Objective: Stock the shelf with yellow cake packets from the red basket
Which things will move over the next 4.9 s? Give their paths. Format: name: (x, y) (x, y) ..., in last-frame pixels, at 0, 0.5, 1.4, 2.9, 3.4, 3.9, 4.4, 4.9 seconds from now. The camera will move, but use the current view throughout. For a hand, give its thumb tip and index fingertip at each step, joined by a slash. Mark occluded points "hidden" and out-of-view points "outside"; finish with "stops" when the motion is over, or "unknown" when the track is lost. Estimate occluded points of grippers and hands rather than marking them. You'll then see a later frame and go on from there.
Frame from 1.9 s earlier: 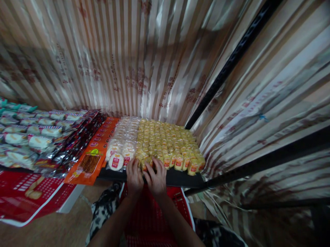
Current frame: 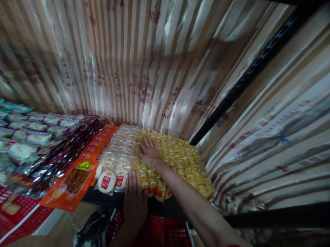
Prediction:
yellow cake packet: (152, 187) (152, 187) (152, 187) (141, 189) (140, 189) (140, 188) (141, 182) (143, 183)
left hand: (144, 189)/(140, 175) (144, 188)/(140, 175) (145, 189)/(140, 176) (133, 184)/(134, 179) (134, 180)/(135, 178) (134, 182)/(136, 180) (142, 185)/(137, 178) (140, 185)/(138, 180)
right hand: (137, 148)/(140, 140) (140, 141)/(143, 134) (151, 142)/(154, 136) (143, 189)/(145, 181) (143, 187)/(142, 178) (145, 182)/(143, 178) (144, 179)/(144, 175) (128, 157)/(137, 147)

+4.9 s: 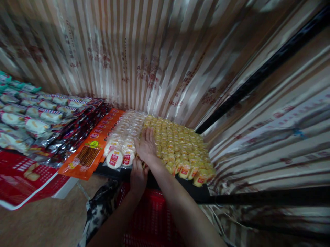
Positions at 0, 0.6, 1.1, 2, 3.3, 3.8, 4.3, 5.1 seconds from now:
left hand: (146, 165)/(144, 161) (146, 164)/(145, 166) (147, 166)/(147, 168) stops
right hand: (136, 140)/(144, 131) (142, 138)/(145, 129) (162, 169)/(162, 161) (157, 161)/(157, 159) (174, 178)/(176, 173) (165, 174)/(165, 171) (165, 174)/(165, 168) (168, 170)/(167, 168)

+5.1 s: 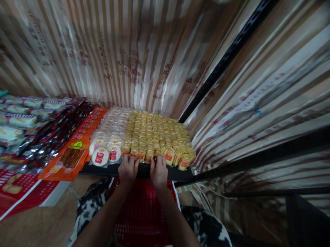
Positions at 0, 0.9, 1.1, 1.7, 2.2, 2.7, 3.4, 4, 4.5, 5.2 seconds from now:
left hand: (138, 158)/(135, 160) (147, 160)/(139, 158) (147, 159)/(139, 159) (147, 159)/(140, 159) (147, 159)/(139, 158) (147, 160)/(139, 157) (146, 159)/(140, 159) (145, 159)/(140, 159) (153, 167)/(154, 164) (156, 170)/(162, 162)
right hand: (153, 158)/(152, 157) (153, 161)/(150, 157) (153, 162)/(149, 158) (137, 135)/(143, 129) (165, 149)/(165, 146) (157, 162)/(162, 160) (159, 157)/(157, 160) (157, 158)/(156, 161) (158, 160)/(156, 161) (158, 154)/(158, 143)

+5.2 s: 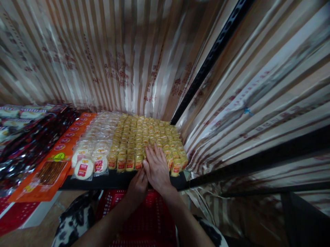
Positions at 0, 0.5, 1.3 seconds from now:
right hand: (146, 162)/(147, 150) (161, 165)/(159, 155) (155, 159)/(152, 151)

